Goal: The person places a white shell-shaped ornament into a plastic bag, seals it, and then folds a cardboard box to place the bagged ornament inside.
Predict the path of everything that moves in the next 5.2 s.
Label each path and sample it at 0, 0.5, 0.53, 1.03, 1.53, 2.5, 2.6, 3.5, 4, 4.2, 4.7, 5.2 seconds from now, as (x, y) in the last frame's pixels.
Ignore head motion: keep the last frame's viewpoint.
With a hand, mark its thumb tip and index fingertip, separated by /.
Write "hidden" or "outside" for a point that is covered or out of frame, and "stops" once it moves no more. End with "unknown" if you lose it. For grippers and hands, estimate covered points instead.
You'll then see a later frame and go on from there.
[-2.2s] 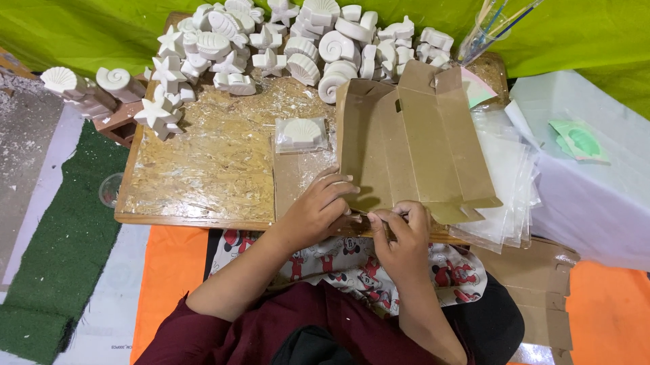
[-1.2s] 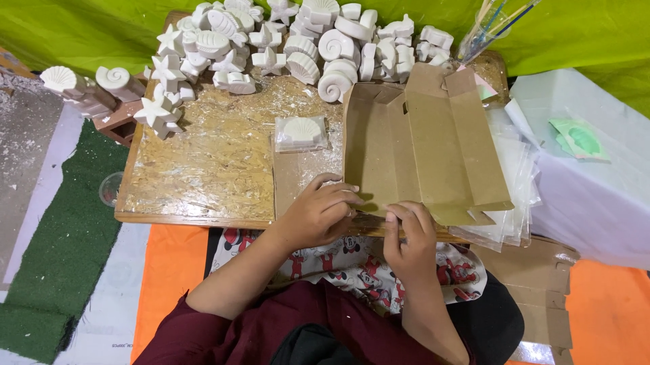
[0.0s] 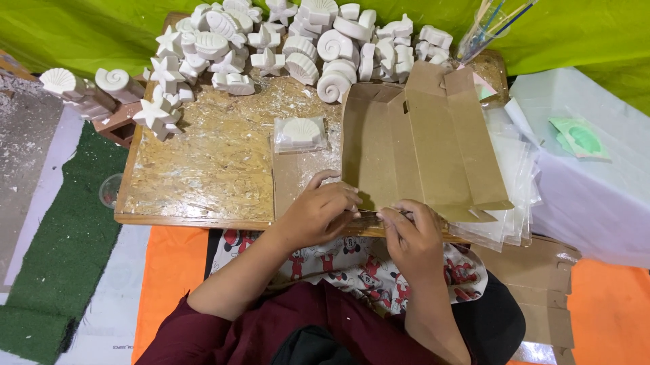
brown cardboard box with lid: (418, 147) (417, 146) (417, 146) (416, 146) (416, 145) (416, 145) (415, 144) (416, 142) (414, 138) (414, 138) (457, 139) (473, 138)
left hand: (358, 211)/(353, 212) (360, 210)/(354, 214) (360, 211)/(358, 212) (365, 214)/(376, 206) (365, 213)/(374, 209) (355, 209)/(367, 204) (355, 209)/(365, 204) (370, 218)/(375, 216) (391, 226)/(395, 225) (393, 230)/(400, 223) (308, 127)/(313, 120) (314, 153)/(316, 119)
right hand: (384, 212)/(382, 212) (384, 214)/(383, 209) (384, 215)/(385, 207) (395, 210)/(402, 210) (391, 210)/(389, 210) (440, 266)/(432, 249) (546, 300)/(539, 288) (399, 206)/(429, 195) (414, 204)/(427, 196) (420, 200)/(434, 192) (474, 195)/(487, 197) (487, 197)/(518, 194)

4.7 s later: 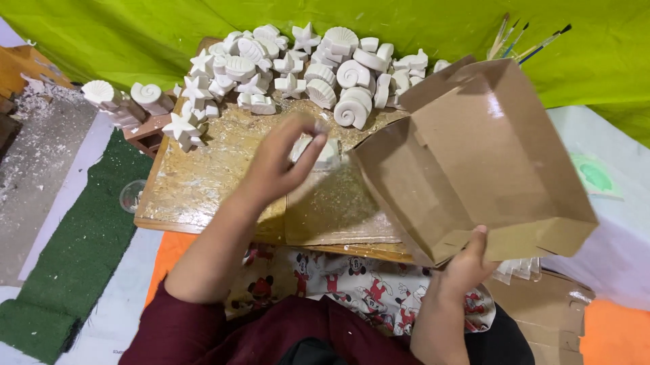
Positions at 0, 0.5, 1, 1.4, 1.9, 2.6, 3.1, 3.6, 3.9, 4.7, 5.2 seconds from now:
brown cardboard box with lid: (467, 167) (483, 167) (479, 164) (473, 161) (423, 179) (417, 180) (417, 179) (420, 169) (422, 167) (405, 174) (404, 175)
white shell ornament in plastic bag: (321, 155) (324, 153) (322, 151) (323, 152) (369, 162) (360, 166) (357, 169) (346, 170) stops
left hand: (325, 148)/(330, 142) (328, 172)/(332, 140) (317, 173)/(322, 136) (317, 158)/(327, 132) (365, 168)/(359, 131) (355, 169)/(362, 148) (349, 172)/(362, 151) (349, 144)/(329, 121) (350, 132)/(348, 124) (330, 117)/(328, 108) (336, 117)/(335, 110)
right hand: (482, 223)/(495, 226) (496, 226)/(526, 226) (492, 225)/(523, 223) (489, 224)/(522, 227) (466, 218)/(487, 215) (460, 217)/(480, 211) (457, 214)/(481, 210) (476, 225)/(503, 211) (488, 234)/(497, 211) (465, 225)/(475, 217) (456, 228)/(472, 218)

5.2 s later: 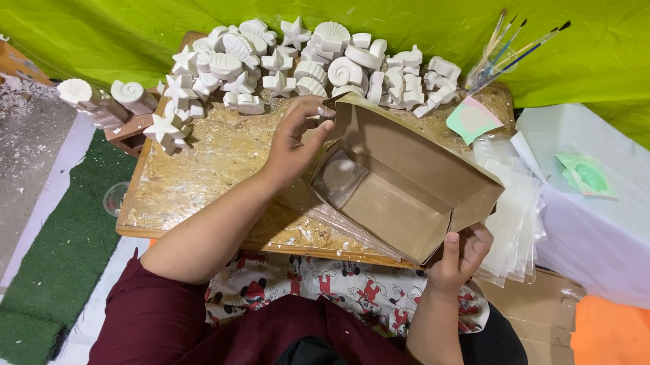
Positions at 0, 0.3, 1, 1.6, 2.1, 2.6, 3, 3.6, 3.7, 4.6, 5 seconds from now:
left hand: (329, 121)/(328, 113) (326, 118)/(325, 116) (331, 122)/(321, 100) (326, 121)/(326, 98) (322, 121)/(325, 103) (330, 126)/(329, 102) (331, 127)/(336, 111) (335, 132)/(326, 109) (336, 133)/(325, 106) (332, 128)/(328, 119) (331, 125)/(325, 111)
right hand: (454, 234)/(470, 224) (445, 236)/(466, 232) (443, 241)/(467, 239) (441, 245)/(466, 243) (442, 244)/(469, 243) (444, 238)/(474, 233) (455, 247)/(473, 246) (450, 240)/(470, 243) (450, 237)/(472, 242) (441, 232)/(467, 235) (435, 232)/(462, 235)

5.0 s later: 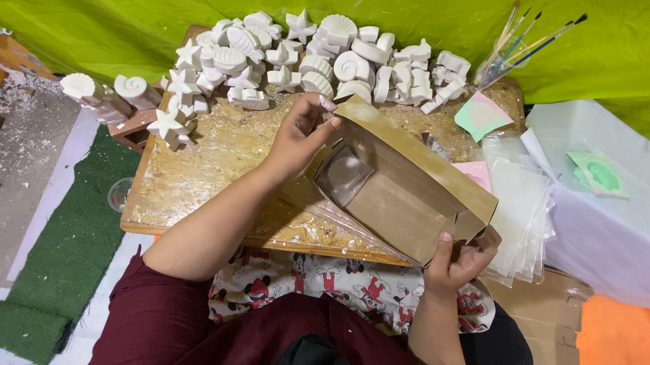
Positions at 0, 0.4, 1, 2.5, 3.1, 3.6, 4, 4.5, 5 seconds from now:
left hand: (337, 122)/(331, 107) (338, 125)/(335, 112) (349, 136)/(334, 117) (333, 126)/(329, 110) (328, 118)/(325, 116) (323, 122)/(318, 121) (327, 118)/(319, 115) (325, 122)/(317, 109) (328, 118)/(314, 105)

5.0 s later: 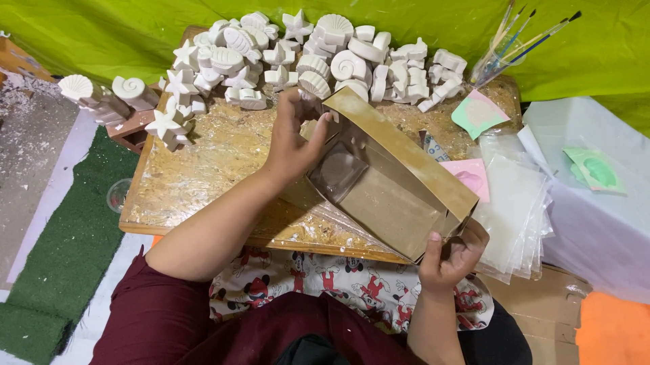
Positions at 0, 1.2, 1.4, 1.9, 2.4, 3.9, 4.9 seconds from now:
left hand: (325, 116)/(310, 102) (316, 113)/(312, 105) (316, 112)/(305, 100) (323, 112)/(311, 108) (428, 230)/(425, 209) (437, 238)/(443, 226) (436, 236)/(443, 226)
right hand: (433, 232)/(458, 229) (431, 233)/(452, 232) (430, 232)/(450, 232) (426, 238)/(454, 233) (453, 249)/(470, 232) (467, 236)/(459, 226) (452, 232)/(459, 230)

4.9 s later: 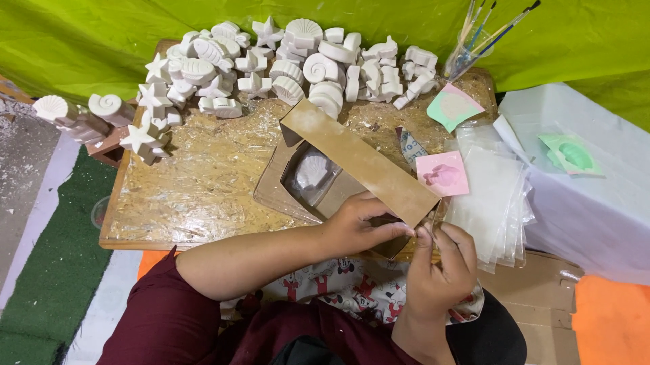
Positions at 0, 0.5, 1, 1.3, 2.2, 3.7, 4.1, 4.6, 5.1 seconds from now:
brown cardboard box with lid: (357, 174) (357, 180) (362, 169) (360, 169) (373, 170) (362, 182) stops
pink silicone mold: (443, 173) (443, 173) (443, 173) (443, 173) (443, 173) (443, 173) (442, 167) (512, 109) (486, 80)
left hand: (407, 232)/(413, 223) (406, 234)/(418, 224) (398, 239)/(423, 206) (397, 247)/(418, 203) (300, 108)/(290, 77) (323, 127)/(326, 114) (315, 126)/(319, 114) (314, 124)/(320, 122) (313, 127)/(316, 125)
right hand: (423, 228)/(430, 225) (423, 231)/(429, 224) (418, 223)/(438, 206) (421, 217)/(435, 207) (424, 218)/(456, 191) (447, 205)/(457, 176) (452, 194)/(446, 181) (515, 112)/(514, 108) (489, 94)/(478, 88)

